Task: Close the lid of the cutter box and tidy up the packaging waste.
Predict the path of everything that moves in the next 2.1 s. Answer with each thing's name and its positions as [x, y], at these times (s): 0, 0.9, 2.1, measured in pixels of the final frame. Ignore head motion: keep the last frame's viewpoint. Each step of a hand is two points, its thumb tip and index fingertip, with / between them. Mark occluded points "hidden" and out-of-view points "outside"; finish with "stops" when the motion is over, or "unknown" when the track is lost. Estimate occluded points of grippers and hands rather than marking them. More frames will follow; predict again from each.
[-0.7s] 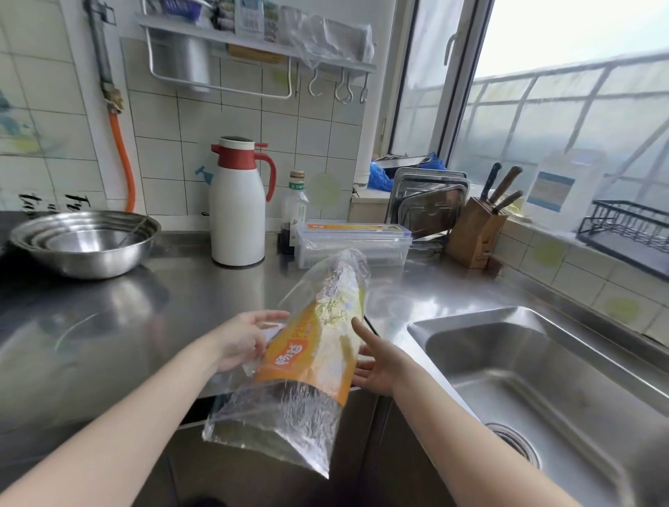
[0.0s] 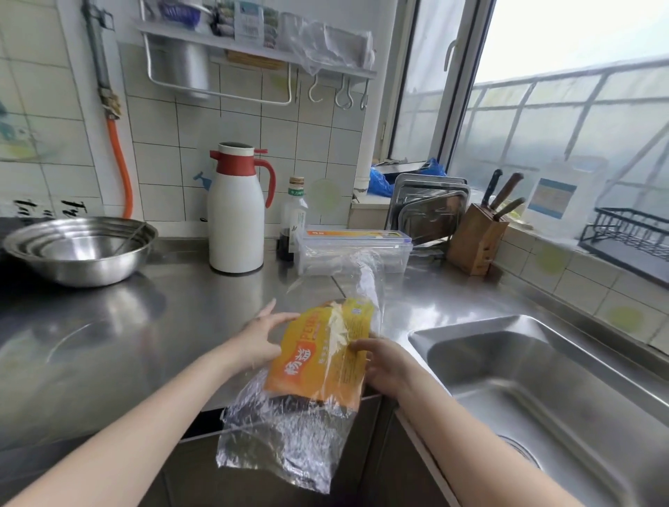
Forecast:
clear plastic wrapper with orange label: [311, 374] [340, 351] outside
left hand: [277, 346]/[304, 312] [341, 327]/[344, 299] outside/[274, 489]
right hand: [347, 350]/[341, 332] [363, 281]/[364, 269] outside

